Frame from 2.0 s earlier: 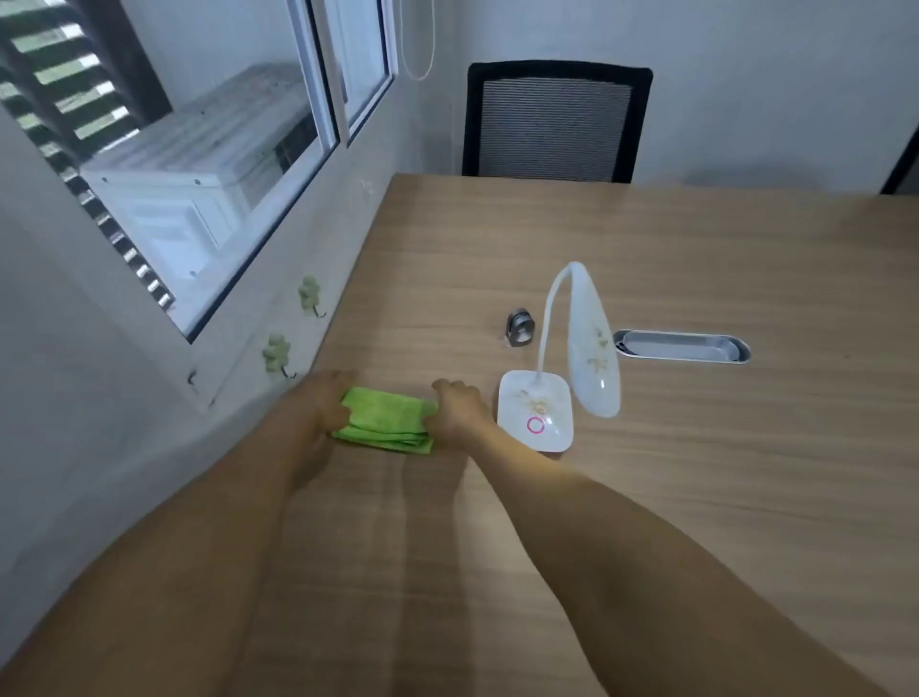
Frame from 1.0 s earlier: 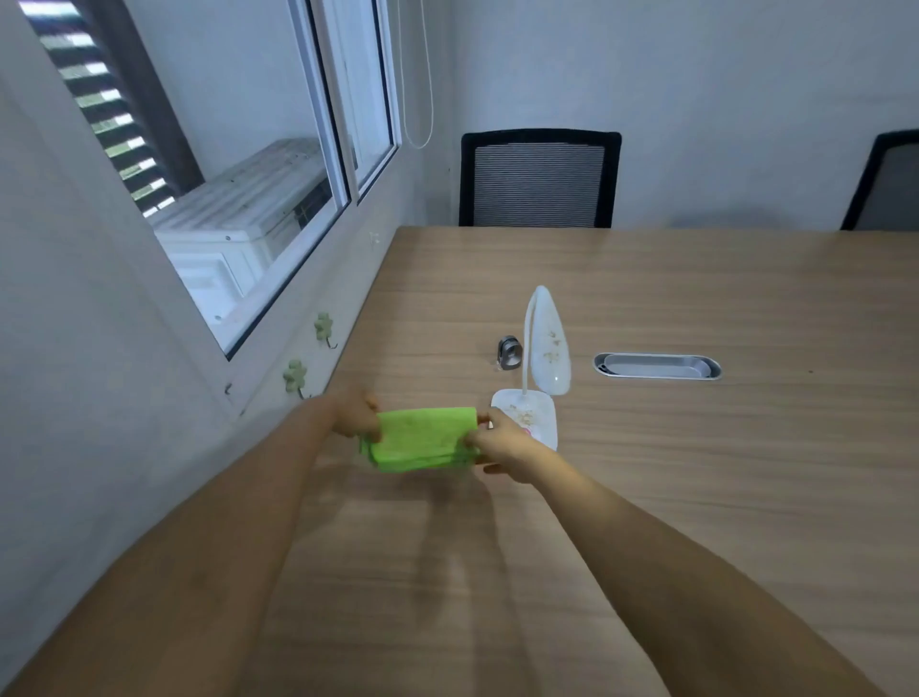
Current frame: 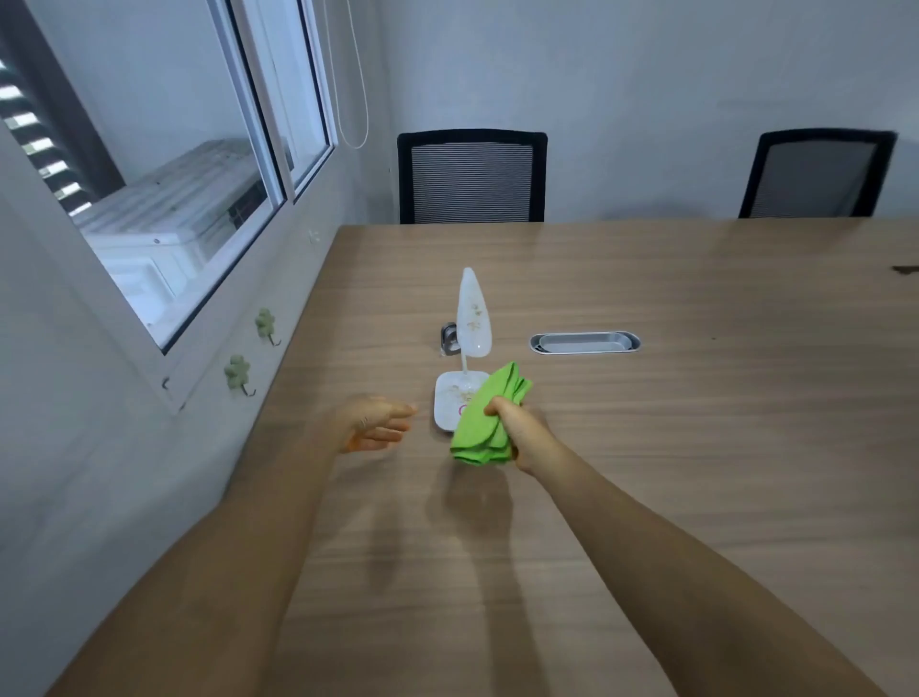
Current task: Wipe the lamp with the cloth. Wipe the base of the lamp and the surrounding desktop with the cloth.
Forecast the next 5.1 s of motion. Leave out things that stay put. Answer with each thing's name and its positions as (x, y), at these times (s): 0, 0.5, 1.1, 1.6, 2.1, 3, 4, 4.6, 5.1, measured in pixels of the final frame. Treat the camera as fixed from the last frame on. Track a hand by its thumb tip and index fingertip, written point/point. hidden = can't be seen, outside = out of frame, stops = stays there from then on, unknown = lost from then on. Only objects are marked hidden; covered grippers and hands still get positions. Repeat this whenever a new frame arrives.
green cloth: (488, 415) (533, 278) (474, 374) (466, 326) (475, 292) (459, 375) (489, 284) (534, 352) (477, 381)
left hand: (420, 408)/(413, 413) (476, 263)/(468, 267) (478, 270)/(475, 272) (475, 274)/(473, 278) (471, 275)/(477, 274) (467, 268)/(482, 276) (468, 271)/(476, 270) (457, 263)/(462, 261) (374, 457)/(363, 433)
right hand: (485, 411)/(485, 408) (575, 315)/(539, 260) (537, 372)/(485, 364) (523, 344)/(478, 330) (530, 314)/(488, 287) (509, 373)/(470, 372) (545, 308)/(502, 280) (575, 391)/(555, 349) (509, 400)/(488, 375)

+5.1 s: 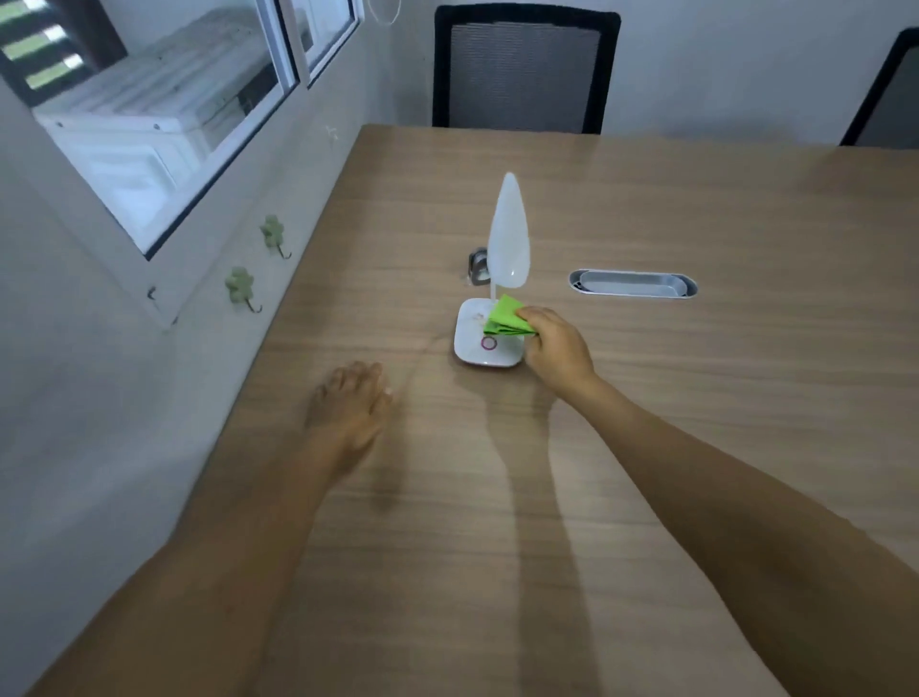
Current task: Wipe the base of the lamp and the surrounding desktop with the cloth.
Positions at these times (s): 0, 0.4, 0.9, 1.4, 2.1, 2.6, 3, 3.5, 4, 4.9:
green cloth: (507, 319) (480, 374) (461, 353) (426, 337) (445, 282) (451, 290) (523, 352) (539, 331) (546, 329) (543, 350)
right hand: (540, 344)/(520, 312) (518, 385)/(490, 363) (496, 368)/(472, 345) (461, 346)/(452, 339) (466, 295)/(461, 291) (475, 314)/(472, 309) (530, 333)/(528, 344) (540, 320)/(551, 318) (554, 318)/(557, 312) (561, 347)/(555, 346)

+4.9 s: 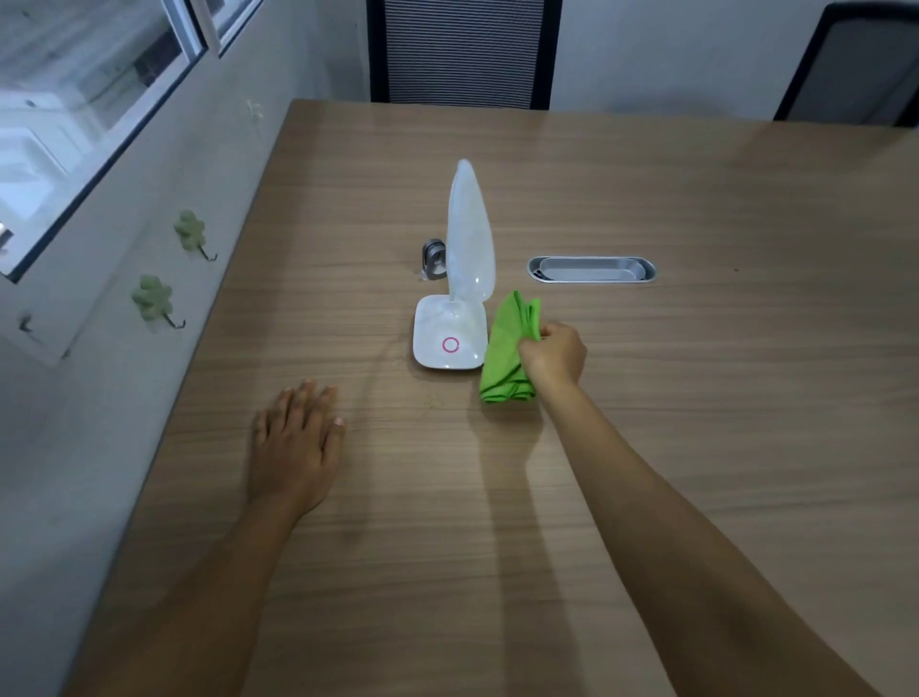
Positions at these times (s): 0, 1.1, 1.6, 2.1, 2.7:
green cloth: (508, 349) (435, 329) (368, 309) (387, 312) (339, 313)
right hand: (527, 345)/(521, 344) (451, 358)/(446, 349) (392, 312)/(389, 306) (398, 290)/(398, 292) (337, 336)/(330, 319)

